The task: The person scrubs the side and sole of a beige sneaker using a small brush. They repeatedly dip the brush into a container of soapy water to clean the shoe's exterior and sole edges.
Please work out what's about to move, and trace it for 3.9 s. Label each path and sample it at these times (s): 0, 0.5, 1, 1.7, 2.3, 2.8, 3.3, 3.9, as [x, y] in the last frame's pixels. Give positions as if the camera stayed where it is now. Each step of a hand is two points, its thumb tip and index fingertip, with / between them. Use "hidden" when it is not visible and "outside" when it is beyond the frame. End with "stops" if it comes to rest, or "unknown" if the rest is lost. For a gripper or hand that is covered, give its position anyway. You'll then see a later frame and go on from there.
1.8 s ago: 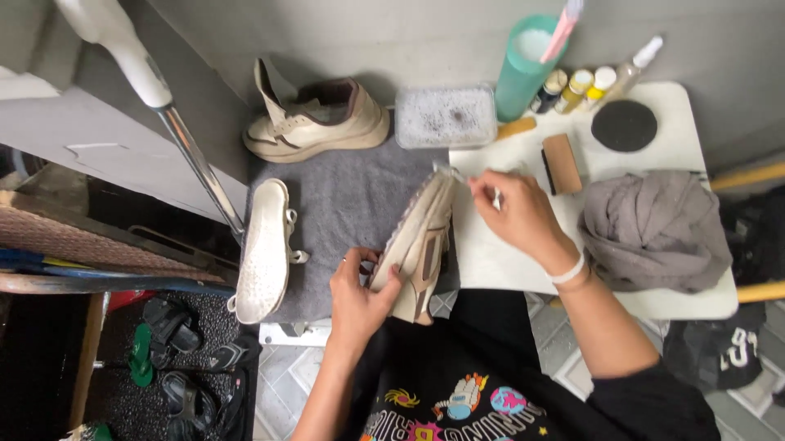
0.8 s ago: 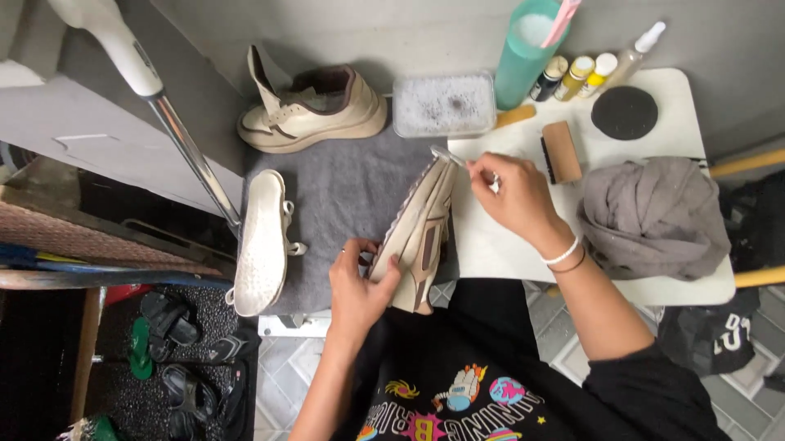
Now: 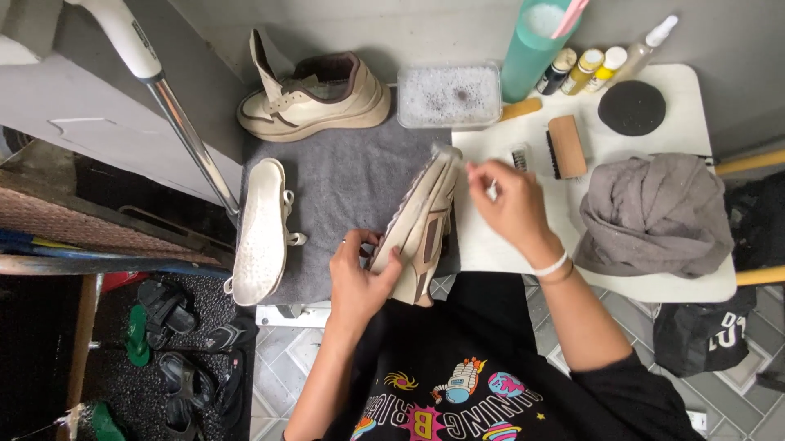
small clear toothbrush: [469, 168] [436, 210] [432, 234] [459, 182] [469, 172] [465, 174] [468, 167] [471, 160]
right hand: [469, 183]/[468, 184] [448, 218]/[446, 227] [440, 236]/[446, 250] [469, 194]/[470, 202] [475, 184]/[477, 188] [472, 184]/[477, 195] [470, 181]/[476, 191] [480, 163]/[481, 172]

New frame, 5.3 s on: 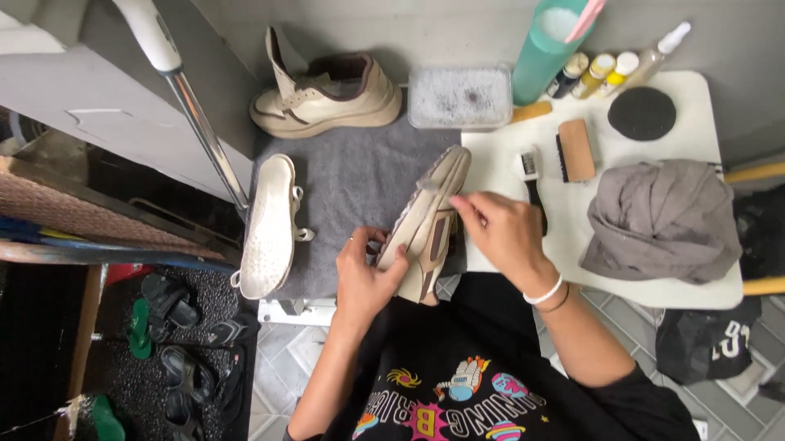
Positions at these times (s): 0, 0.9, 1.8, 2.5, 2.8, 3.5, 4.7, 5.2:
small clear toothbrush: [451, 198] [445, 210] [429, 238] [454, 202] [448, 193] [448, 181] [459, 176] [470, 156]
right hand: [454, 200]/[466, 221] [448, 210]/[459, 221] [428, 242]/[443, 243] [454, 191]/[468, 190] [451, 187]/[464, 181] [448, 179]/[461, 172] [459, 174]/[468, 173] [473, 154]/[484, 159]

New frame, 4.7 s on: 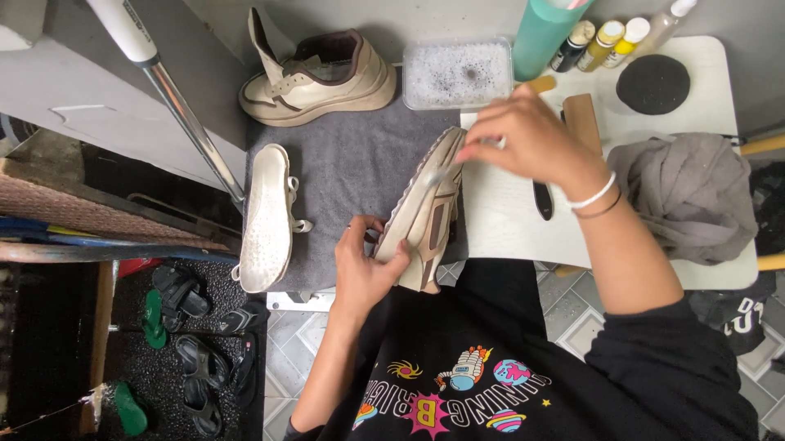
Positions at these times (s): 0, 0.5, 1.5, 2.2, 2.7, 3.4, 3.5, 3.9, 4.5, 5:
small clear toothbrush: [459, 160] [470, 139] [479, 136] [479, 140] [484, 134] [474, 155] [465, 167] [471, 166] [429, 225] [446, 193]
right hand: [458, 158]/[468, 157] [473, 137]/[484, 141] [482, 136]/[493, 146] [479, 150]/[498, 172] [486, 134]/[506, 161] [477, 160]/[493, 180] [469, 171]/[488, 188] [476, 175]/[488, 181] [430, 227]/[446, 234] [450, 196]/[467, 206]

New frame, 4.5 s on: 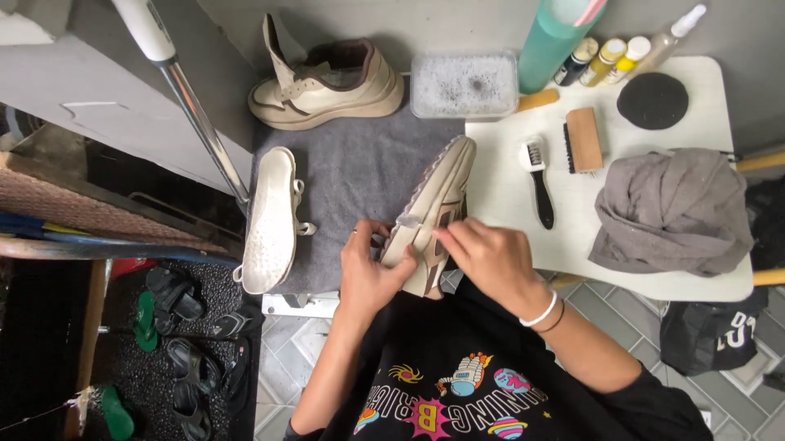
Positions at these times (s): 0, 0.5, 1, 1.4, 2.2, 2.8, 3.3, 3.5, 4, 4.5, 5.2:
small clear toothbrush: [434, 230] [452, 200] [431, 240] [476, 186] [476, 162] [452, 179] [468, 151] [474, 143] [482, 128] [493, 127] [506, 142]
right hand: [435, 233]/[450, 240] [456, 203]/[472, 214] [434, 236]/[448, 238] [483, 197]/[484, 171] [484, 150]/[485, 148] [444, 180]/[449, 166] [459, 147]/[465, 138] [462, 144]/[472, 138] [479, 117]/[485, 118] [491, 118]/[499, 120] [511, 137]/[532, 142]

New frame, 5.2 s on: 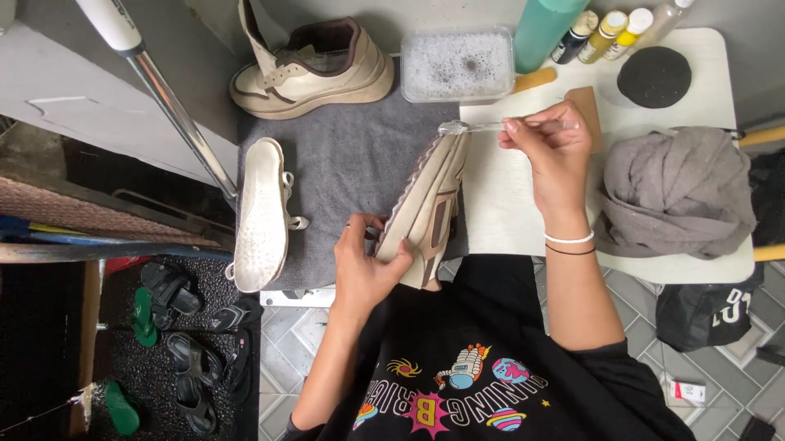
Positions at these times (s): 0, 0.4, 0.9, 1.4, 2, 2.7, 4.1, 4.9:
beige sneaker with brown trim: [426, 208] [426, 208] [426, 208] [426, 206] [427, 208] [426, 211] [414, 201] [385, 160]
small clear toothbrush: [503, 126] [490, 145] [486, 139] [487, 133] [476, 140] [480, 143] [514, 144] [531, 162]
left hand: [403, 243]/[381, 228] [402, 244]/[379, 229] [403, 245]/[380, 230] [404, 243]/[382, 227] [404, 242]/[380, 227] [405, 245]/[379, 230] [411, 241]/[347, 206] [363, 194]/[304, 152]
right hand: [508, 121]/[530, 126] [503, 151]/[487, 138] [493, 152]/[481, 150] [496, 145]/[485, 146] [481, 156]/[471, 156] [486, 153]/[475, 152] [513, 156]/[508, 163] [537, 180]/[529, 170]

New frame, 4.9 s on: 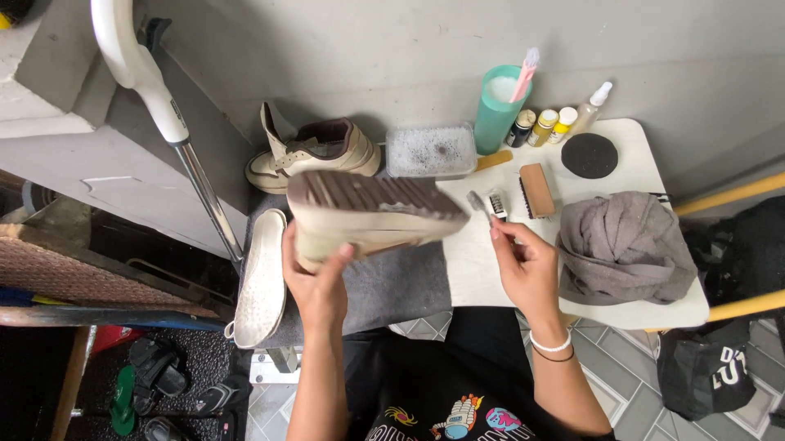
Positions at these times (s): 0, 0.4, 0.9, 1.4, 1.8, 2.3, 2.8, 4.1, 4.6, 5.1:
beige sneaker with brown trim: [372, 220] [362, 220] [387, 215] [390, 197] [388, 186] [391, 184] [404, 237] [394, 247] [395, 248] [401, 246]
small clear toothbrush: [492, 219] [466, 244] [443, 243] [443, 250] [450, 244] [453, 233] [461, 237] [430, 213] [427, 227] [434, 238]
left hand: [352, 247]/[305, 216] [327, 186]/[325, 193] [364, 167]/[365, 204] [366, 145]/[361, 193] [361, 132]/[353, 185] [363, 129]/[353, 182] [388, 177]/[384, 216] [380, 197]/[383, 224] [382, 200]/[383, 227] [389, 195]/[389, 224]
right hand: [498, 234]/[492, 226] [469, 251]/[461, 246] [460, 248]/[448, 247] [459, 255]/[451, 261] [463, 258]/[450, 247] [463, 237]/[462, 239] [473, 247]/[463, 247] [441, 225]/[435, 222] [440, 233]/[433, 237] [449, 245]/[443, 252]

